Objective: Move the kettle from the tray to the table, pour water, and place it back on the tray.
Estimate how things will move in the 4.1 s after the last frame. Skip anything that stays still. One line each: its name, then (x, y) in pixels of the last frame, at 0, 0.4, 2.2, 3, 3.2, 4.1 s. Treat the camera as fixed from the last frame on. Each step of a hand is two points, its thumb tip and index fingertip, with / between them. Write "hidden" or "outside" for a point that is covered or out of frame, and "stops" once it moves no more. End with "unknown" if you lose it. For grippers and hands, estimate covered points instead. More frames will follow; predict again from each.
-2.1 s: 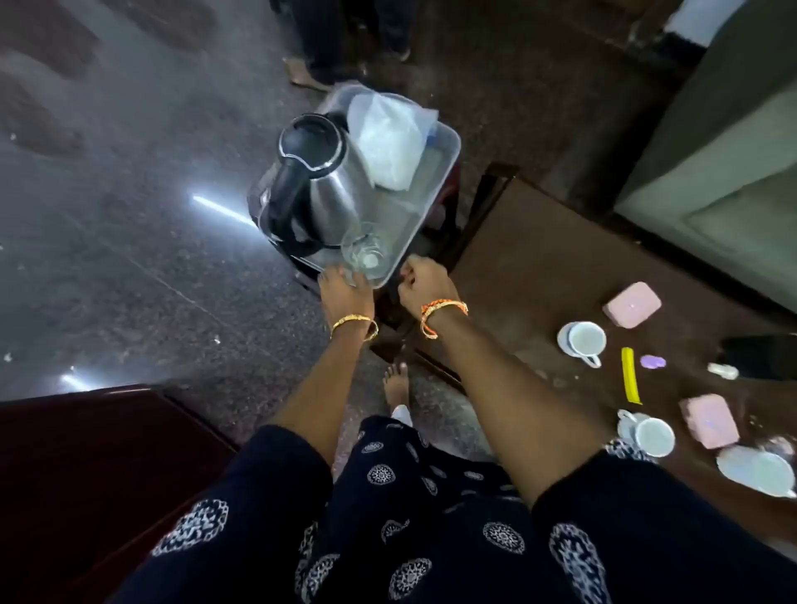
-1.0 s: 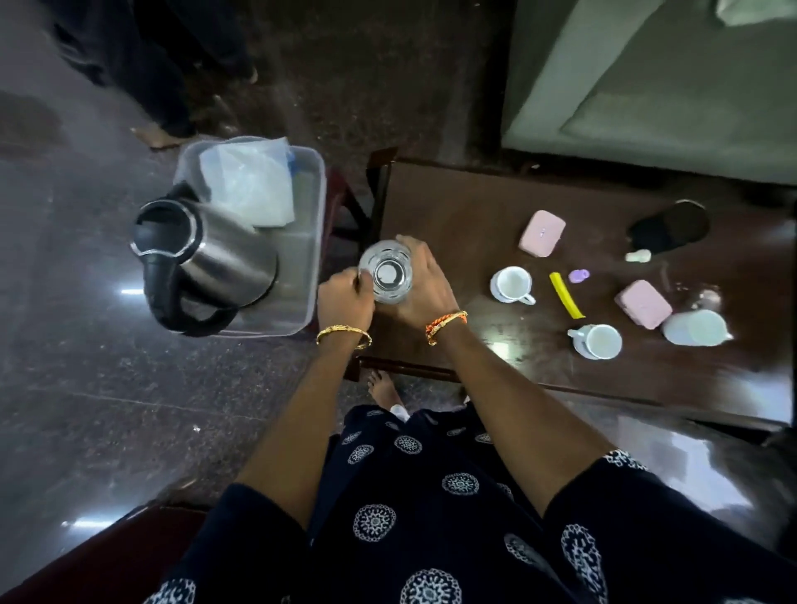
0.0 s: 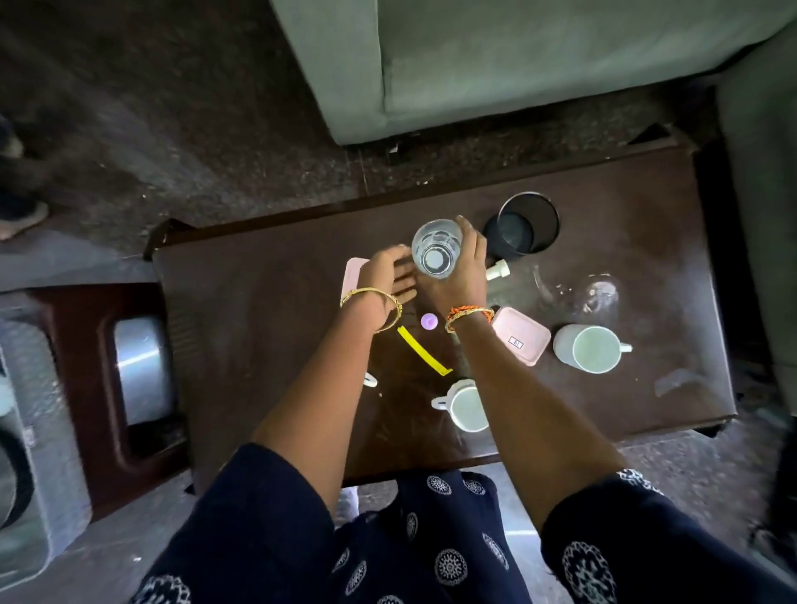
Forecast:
steel kettle with black handle: (12, 479) (12, 479) (7, 434) outside (81, 445) (525, 311)
left hand: (407, 251)/(418, 255) (392, 261)/(408, 258) outside outside outside (436, 330)/(459, 349)
right hand: (415, 269)/(457, 220) (414, 278)/(457, 222) outside outside outside (557, 298)/(564, 344)

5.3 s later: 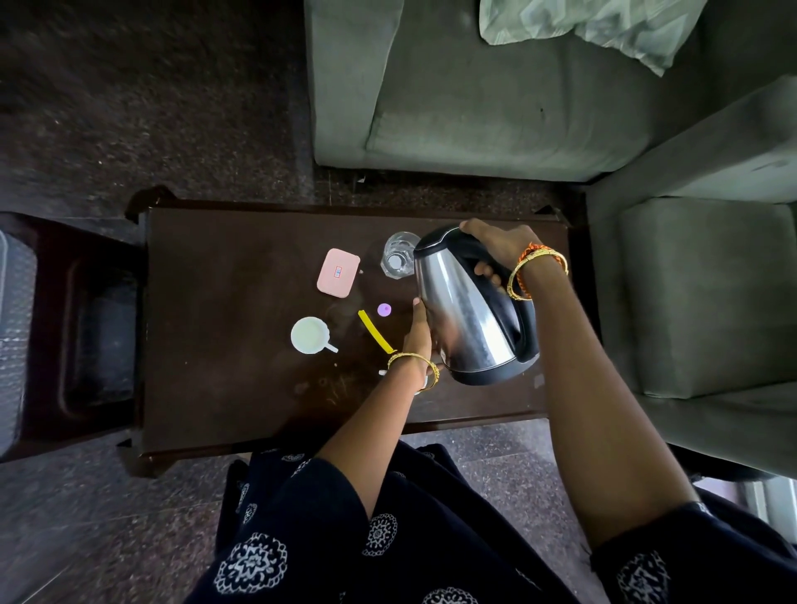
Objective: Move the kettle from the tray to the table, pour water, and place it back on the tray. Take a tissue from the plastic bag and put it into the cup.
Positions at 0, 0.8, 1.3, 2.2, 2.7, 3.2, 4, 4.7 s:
steel kettle with black handle: (473, 305) (491, 308) (492, 307) (472, 314) (351, 337) (64, 352) outside outside
left hand: (419, 297)/(439, 321) (439, 307)/(461, 331) (440, 307)/(465, 334) (426, 304)/(444, 327) (278, 354)/(285, 359) outside outside outside
right hand: (458, 221)/(471, 258) (477, 221)/(495, 252) (480, 221)/(497, 250) (498, 254)/(492, 298) (372, 358)/(368, 398) outside/(15, 470) outside outside

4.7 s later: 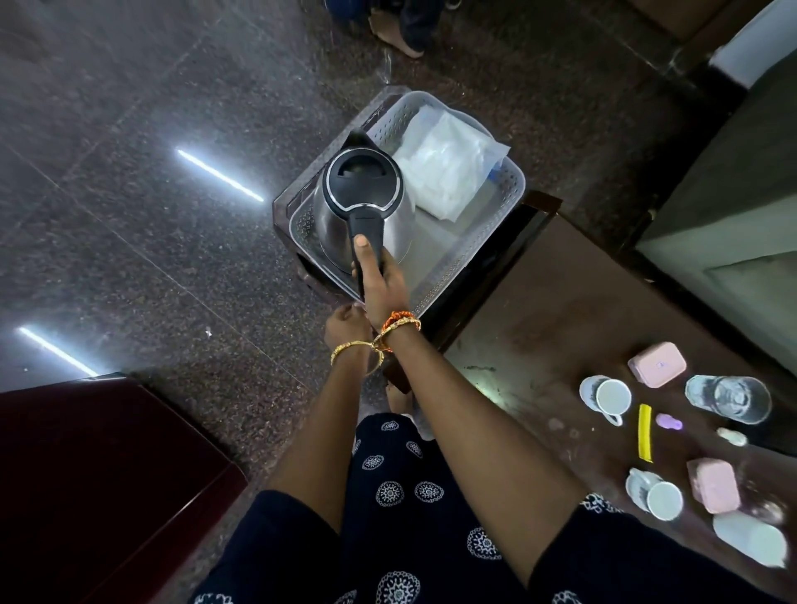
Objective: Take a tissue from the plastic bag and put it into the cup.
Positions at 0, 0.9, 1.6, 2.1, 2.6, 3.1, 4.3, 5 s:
steel kettle with black handle: (364, 208) (336, 215) stops
plastic bag with blue zip: (448, 162) (447, 162) (514, 186) (584, 400) (629, 476) (651, 496) (654, 491) (660, 493)
left hand: (358, 311)/(361, 313) (454, 116)/(428, 133) (497, 92)/(493, 127) (596, 352)/(597, 358) (620, 439)/(658, 453) (649, 456)/(685, 468) (627, 462)/(635, 470) (644, 478)/(645, 479)
right hand: (355, 237)/(349, 251) (490, 171)/(493, 168) (549, 177)/(552, 186) (632, 419)/(633, 409) (674, 493)/(662, 487) (672, 501)/(667, 497) (689, 515)/(699, 516) (695, 501)/(684, 490)

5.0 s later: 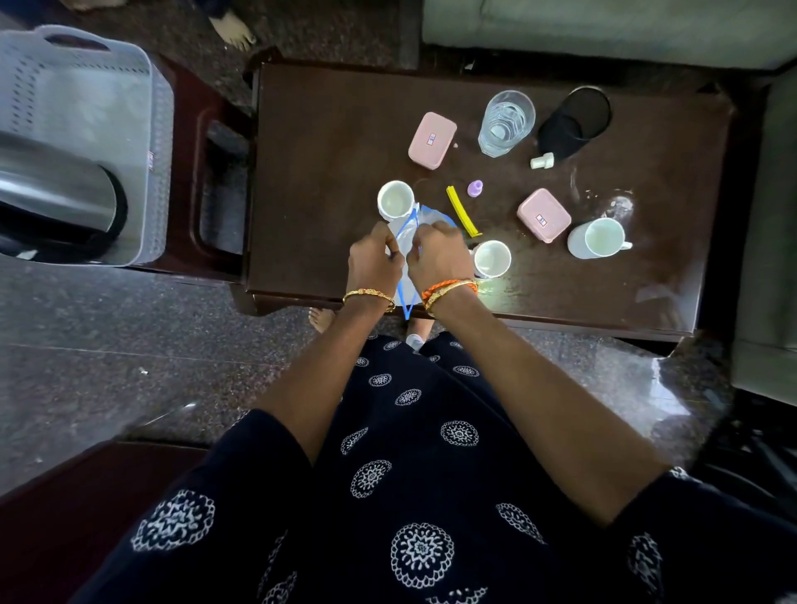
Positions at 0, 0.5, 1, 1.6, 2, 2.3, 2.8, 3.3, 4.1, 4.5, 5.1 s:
plastic bag with blue zip: (408, 255) (411, 254) (408, 249) (400, 256) (344, 241) (358, 242) stops
white tissues: hidden (413, 259) (410, 252) (461, 240) (439, 224) (438, 233) (458, 200) (460, 230) (541, 217) (571, 204) (577, 181)
left hand: (387, 252)/(390, 252) (379, 253)/(394, 239) (396, 260)/(401, 243) (378, 260)/(383, 238) (335, 253)/(338, 221) (389, 266)/(385, 257) (450, 184)/(449, 191) (487, 162)/(490, 206) (542, 190)/(543, 187) (562, 181)/(555, 172) (549, 171)/(552, 174)
right hand: (421, 242)/(421, 239) (428, 268)/(430, 257) (412, 252)/(423, 249) (495, 229)/(485, 214) (469, 219)/(468, 206) (466, 233)/(466, 220) (481, 229)/(476, 223) (460, 231)/(463, 209) (552, 198)/(540, 196) (584, 178)/(566, 179) (605, 183)/(604, 182)

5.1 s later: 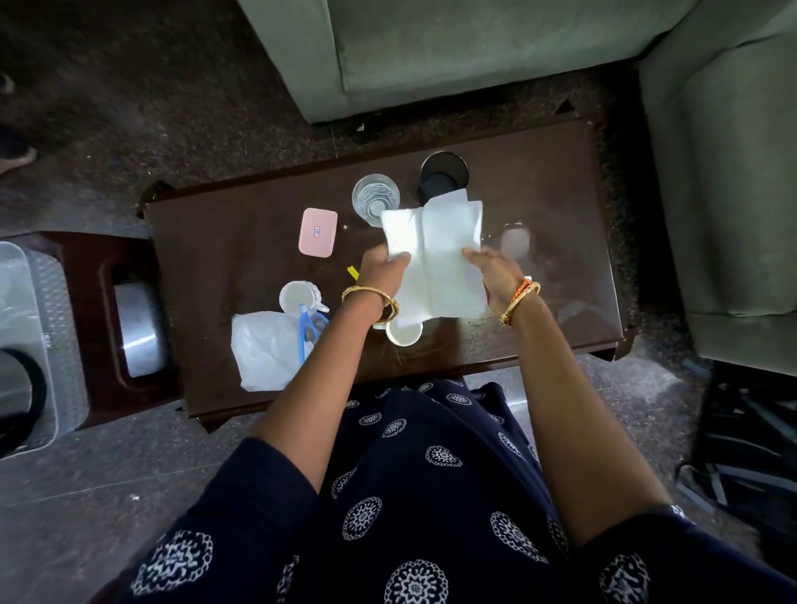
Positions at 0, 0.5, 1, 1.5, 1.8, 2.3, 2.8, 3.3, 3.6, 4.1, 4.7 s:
white tissues: (435, 259) (448, 240) (444, 239) (445, 256) (445, 258) (450, 243) (439, 232) (435, 235) (436, 240) (459, 186) (455, 145)
left hand: (406, 257)/(411, 258) (423, 234)/(419, 240) (449, 236)/(445, 249) (422, 245)/(423, 265) (422, 218)/(432, 234) (433, 242)/(423, 243) (423, 232)/(421, 235) (441, 246)/(428, 234) (416, 236)/(415, 239) (432, 177)/(431, 179) (435, 150)/(424, 152)
right hand: (462, 253)/(457, 255) (458, 236)/(465, 237) (438, 257)/(440, 238) (460, 252)/(457, 255) (476, 258)/(474, 254) (463, 248)/(470, 244) (423, 220)/(447, 249) (448, 234)/(437, 246) (460, 236)/(451, 244) (466, 185)/(476, 179) (463, 154)/(469, 135)

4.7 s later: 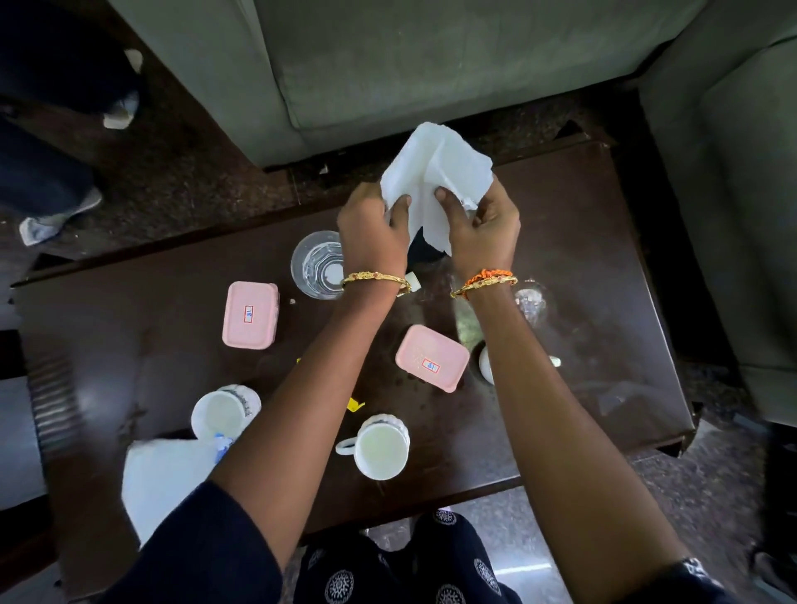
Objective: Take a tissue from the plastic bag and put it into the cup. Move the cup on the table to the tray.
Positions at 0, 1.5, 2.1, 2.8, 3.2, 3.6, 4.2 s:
white tissues: (435, 183) (428, 216) (433, 217) stops
small white cup: (224, 415) (224, 415) (224, 415) (224, 415) (221, 415) (251, 396) (184, 408)
small white cup: (381, 447) (381, 447) (381, 447) (381, 447) (378, 448) (382, 438) (279, 419)
left hand: (404, 192)/(389, 195) (402, 233)/(391, 240) (405, 239)/(386, 226) (329, 387)/(322, 374) (223, 428)/(201, 411) (258, 406)/(219, 377) (183, 426)/(133, 394)
right hand: (447, 195)/(453, 168) (440, 219)/(451, 219) (438, 226)/(457, 207) (368, 382)/(372, 378) (354, 473)/(395, 431) (360, 455)/(383, 408) (246, 452)/(274, 392)

